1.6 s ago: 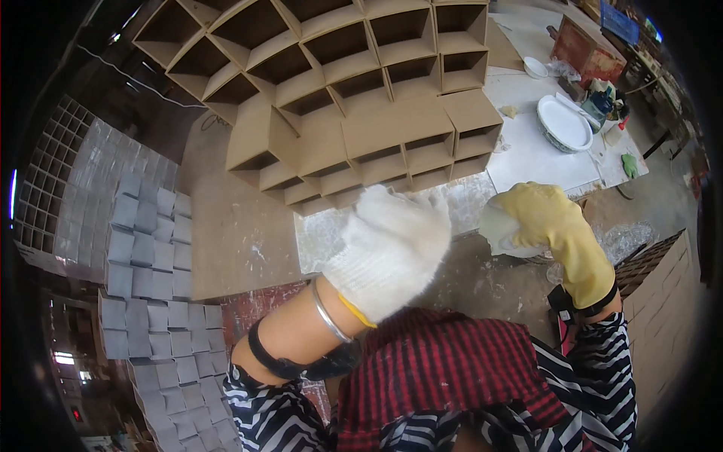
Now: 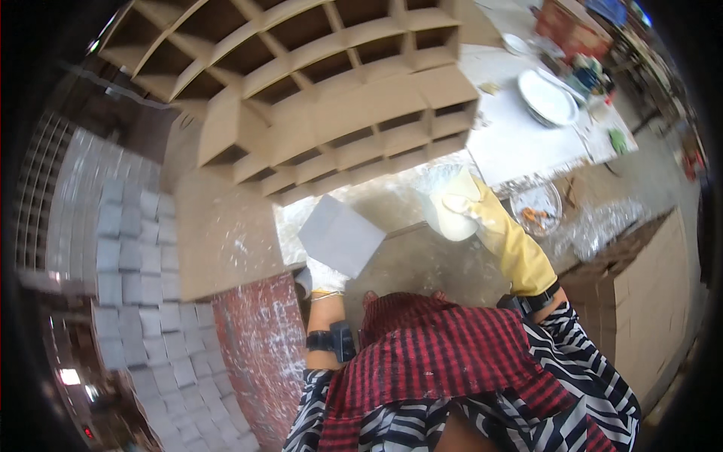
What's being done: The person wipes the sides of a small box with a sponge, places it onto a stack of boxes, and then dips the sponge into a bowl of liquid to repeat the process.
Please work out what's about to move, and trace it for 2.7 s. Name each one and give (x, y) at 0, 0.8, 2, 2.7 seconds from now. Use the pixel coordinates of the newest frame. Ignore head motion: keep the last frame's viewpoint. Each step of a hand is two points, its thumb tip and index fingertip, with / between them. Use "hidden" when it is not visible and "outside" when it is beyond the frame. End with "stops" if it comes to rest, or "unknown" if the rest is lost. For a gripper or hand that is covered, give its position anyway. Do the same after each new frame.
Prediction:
pale yellow sponge: (451, 211) (224, 284) (179, 333) (199, 314)
small gray-white box: (341, 236) (234, 268) hidden (213, 286)
left hand: (337, 239)/(338, 227) (265, 260)/(240, 247) (230, 284)/(218, 273) (226, 287)/(214, 275)
right hand: (450, 202)/(443, 180) (249, 280)/(197, 264) (182, 316)/(157, 321) (209, 305)/(180, 315)

